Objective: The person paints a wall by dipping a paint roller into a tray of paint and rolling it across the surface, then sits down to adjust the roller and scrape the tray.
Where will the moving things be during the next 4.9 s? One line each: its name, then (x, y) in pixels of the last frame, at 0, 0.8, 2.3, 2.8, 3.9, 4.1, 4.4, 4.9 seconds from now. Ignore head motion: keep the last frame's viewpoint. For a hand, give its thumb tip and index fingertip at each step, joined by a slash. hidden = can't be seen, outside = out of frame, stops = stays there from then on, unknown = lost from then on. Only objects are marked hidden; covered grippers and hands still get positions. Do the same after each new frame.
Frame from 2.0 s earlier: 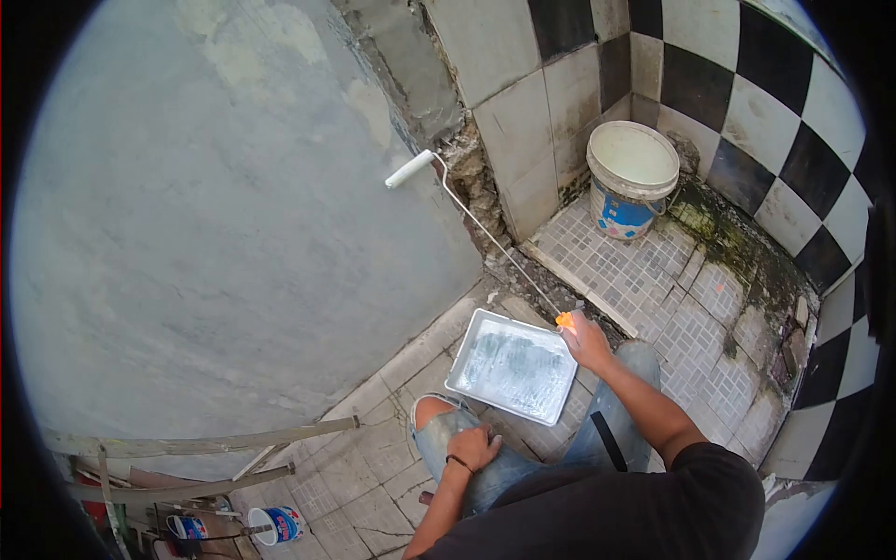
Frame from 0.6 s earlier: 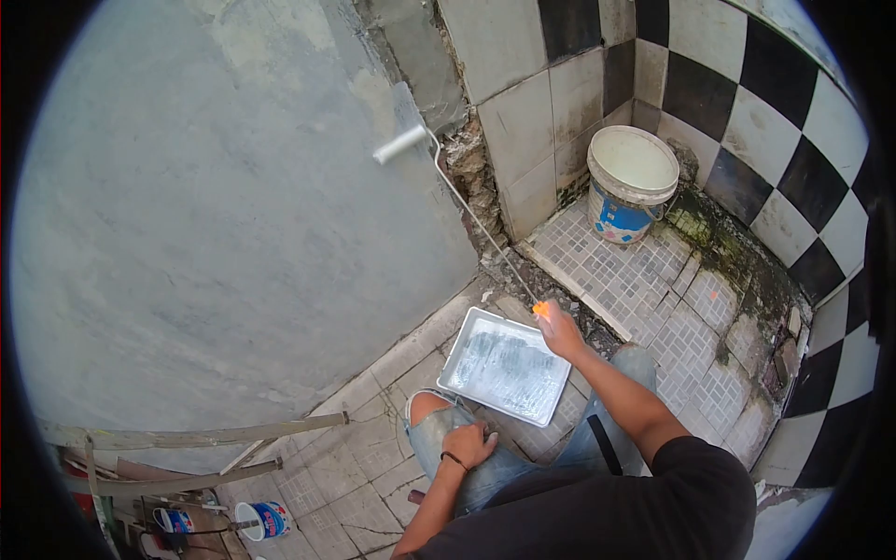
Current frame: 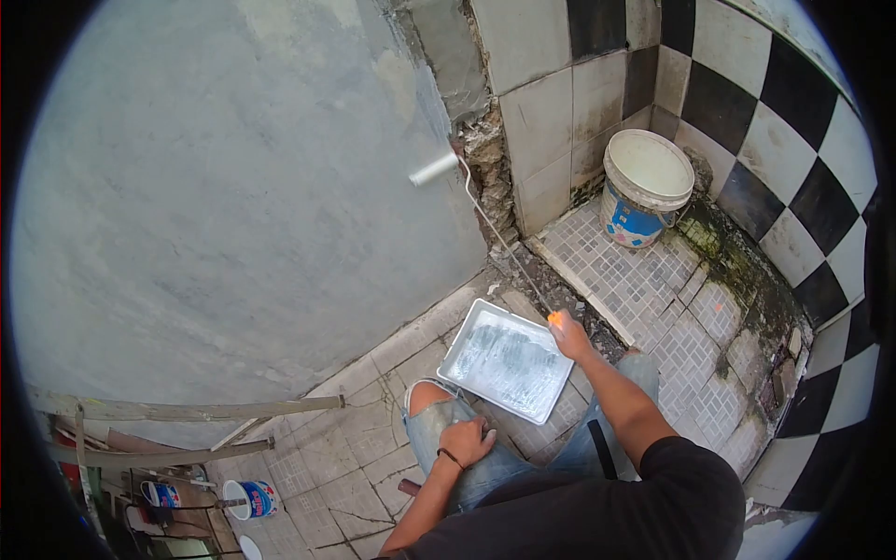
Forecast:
paint roller with orange handle: (493, 231) (477, 243) (468, 141) (460, 138) (479, 200) (495, 215) (509, 260) (496, 220)
right hand: (549, 324)/(559, 318) (512, 352)/(519, 349) (525, 267)/(539, 260) (514, 270)/(527, 263) (537, 298)/(547, 292) (554, 302)/(564, 296) (564, 337)/(572, 333) (543, 315)/(552, 311)

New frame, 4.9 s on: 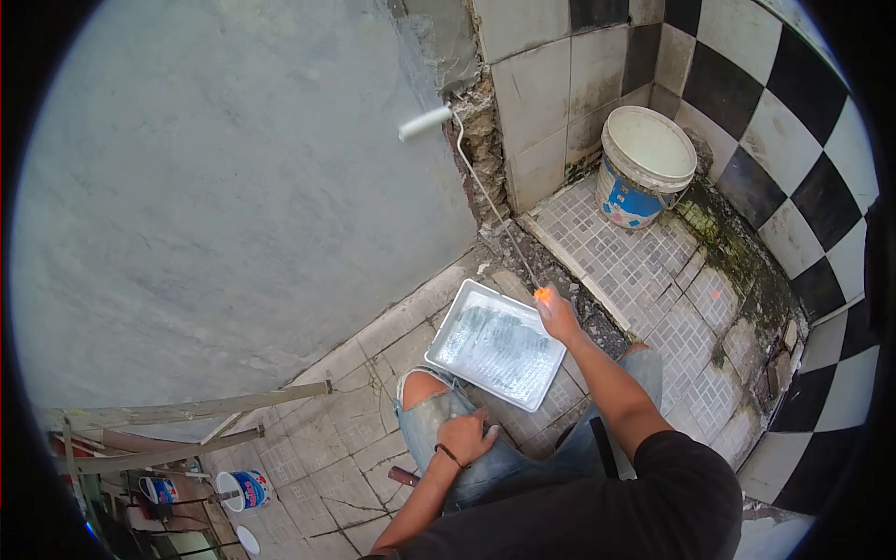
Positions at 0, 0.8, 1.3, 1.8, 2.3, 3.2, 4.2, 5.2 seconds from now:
paint roller with orange handle: (487, 197) (506, 242) (502, 228) (516, 261) (516, 272) (500, 248) (484, 242) (511, 245)
right hand: (536, 299)/(546, 295) (560, 323)/(570, 318) (555, 315)/(565, 311) (568, 335)/(579, 330) (571, 354)/(577, 346) (548, 270)/(545, 265) (558, 265)/(551, 257) (597, 295)/(595, 285)

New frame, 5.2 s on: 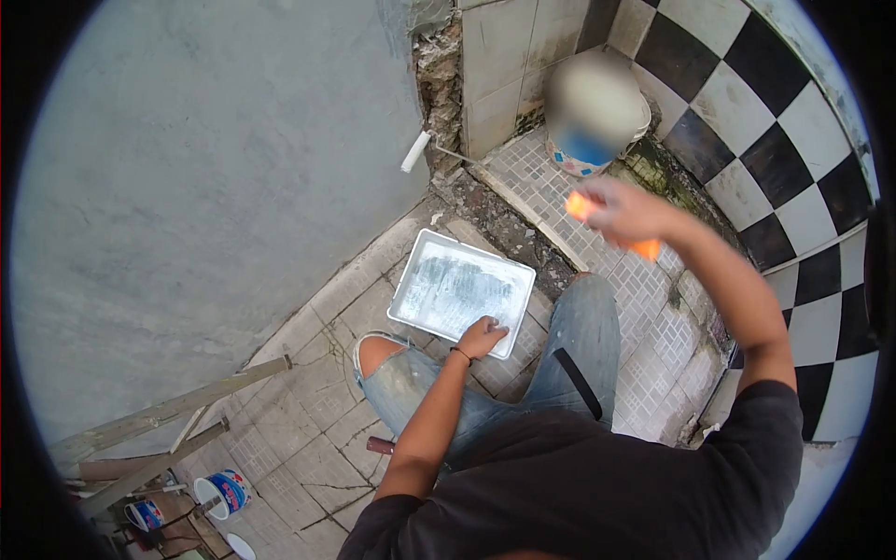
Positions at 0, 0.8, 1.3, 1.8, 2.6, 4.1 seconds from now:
paint roller with orange handle: (497, 176) (452, 196) (452, 187) (456, 207) (461, 226) (466, 228)
left hand: (507, 333)/(493, 325) (452, 188)/(461, 190) (451, 175)/(460, 177) (450, 197)/(460, 200) (454, 213)/(461, 217) (460, 221)/(468, 223)
right hand: (589, 223)/(583, 215) (522, 285)/(529, 279) (518, 273)/(524, 264) (519, 287)/(524, 278) (520, 299)/(523, 289) (531, 301)/(534, 294)

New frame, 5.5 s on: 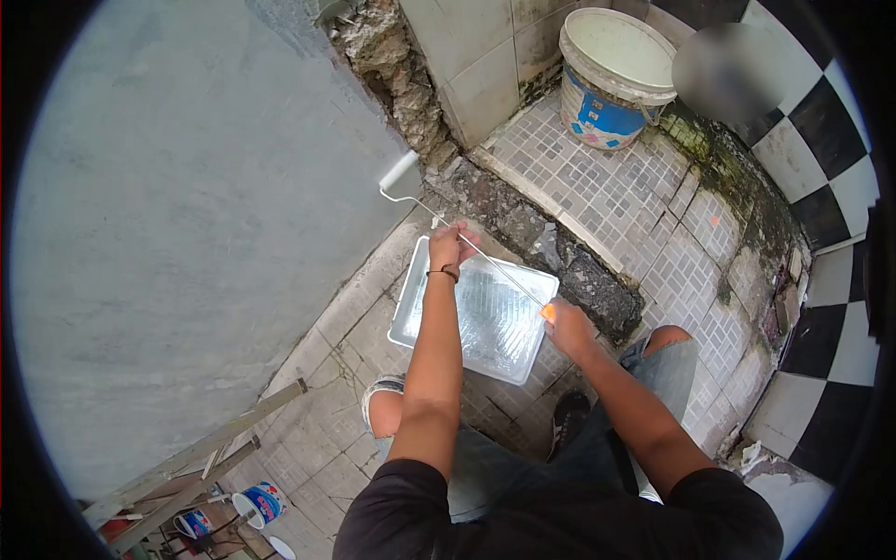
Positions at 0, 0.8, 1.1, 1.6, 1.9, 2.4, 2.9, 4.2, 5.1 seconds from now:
paint roller with orange handle: (459, 235) (430, 212) (428, 223) (414, 219) (425, 255) (394, 190) (415, 235) (284, 139) (280, 149)
left hand: (452, 221)/(464, 223) (425, 201)/(441, 202) (430, 217)/(444, 219) (413, 209)/(427, 213) (426, 248)/(438, 249) (393, 183)/(410, 187) (420, 232)/(430, 234) (278, 131)/(304, 132) (287, 152)/(306, 156)
right hand: (549, 320)/(554, 311) (533, 328)/(541, 316) (518, 336)/(527, 326) (491, 341)/(501, 333) (501, 358)/(508, 349) (504, 311)/(511, 301) (514, 333)/(520, 325) (439, 299)/(455, 278) (447, 321)/(462, 296)

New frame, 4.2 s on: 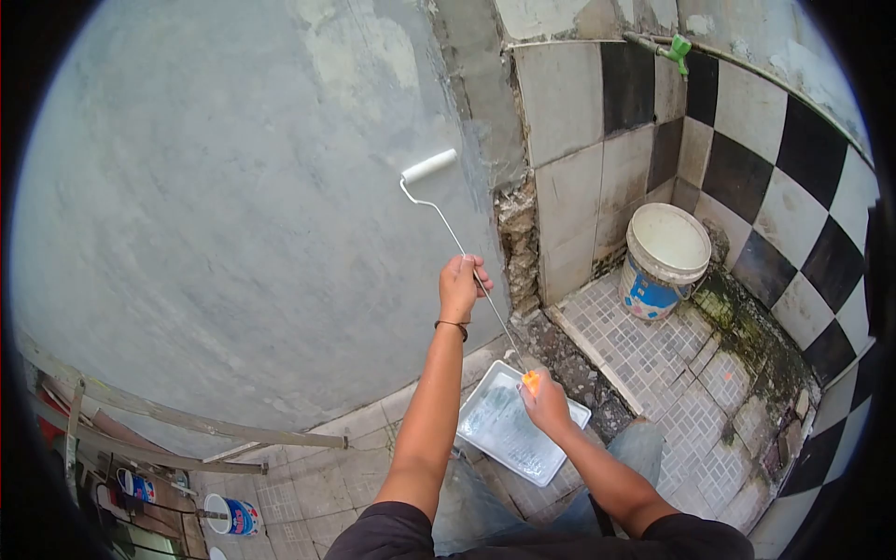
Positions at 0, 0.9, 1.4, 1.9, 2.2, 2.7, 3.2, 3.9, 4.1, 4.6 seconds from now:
paint roller with orange handle: (466, 260) (464, 265) (447, 254) (484, 346) (493, 370) (496, 385) (483, 349) (487, 378) (494, 393) (502, 396)
left hand: (468, 255)/(480, 262) (470, 269)/(480, 276) (448, 248)/(460, 257) (484, 343)/(493, 347) (494, 368)/(503, 372) (496, 381)/(502, 380) (483, 344)/(491, 346) (488, 373)/(495, 375) (495, 384)/(500, 386) (506, 386)/(499, 380)
right hand: (521, 383)/(533, 374) (522, 397)/(534, 385) (507, 383)/(520, 370) (524, 439)/(535, 430) (533, 454)/(543, 450) (532, 460)/(543, 457) (523, 436)/(533, 430) (523, 459)/(534, 454) (527, 460)/(540, 456) (534, 459)/(546, 457)

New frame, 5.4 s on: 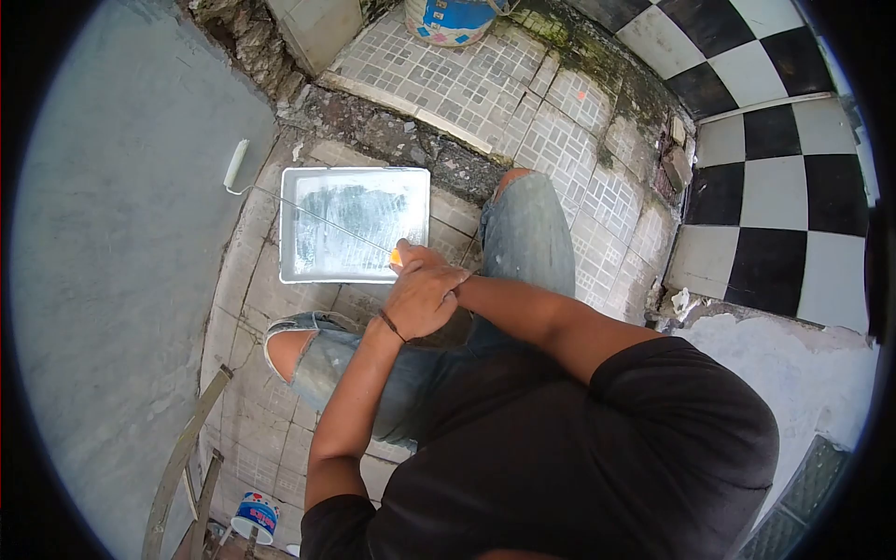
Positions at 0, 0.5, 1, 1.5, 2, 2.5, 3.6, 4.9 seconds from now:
paint roller with orange handle: (311, 214) (307, 214) (300, 215) (273, 198) (213, 169) (293, 210) (265, 193) (352, 214)
left hand: (449, 296)/(466, 272) (415, 263)/(424, 243) (314, 225)/(325, 231) (303, 212)/(313, 209) (246, 193)/(261, 189) (317, 224)/(326, 220) (302, 204)/(314, 197) (369, 200)/(376, 199)
right hand: (395, 268)/(408, 257) (397, 267)/(394, 268) (386, 272)/(399, 259) (378, 270)/(391, 253) (332, 251)/(343, 234) (384, 274)/(392, 260) (403, 267)/(413, 247) (446, 228)/(458, 210)

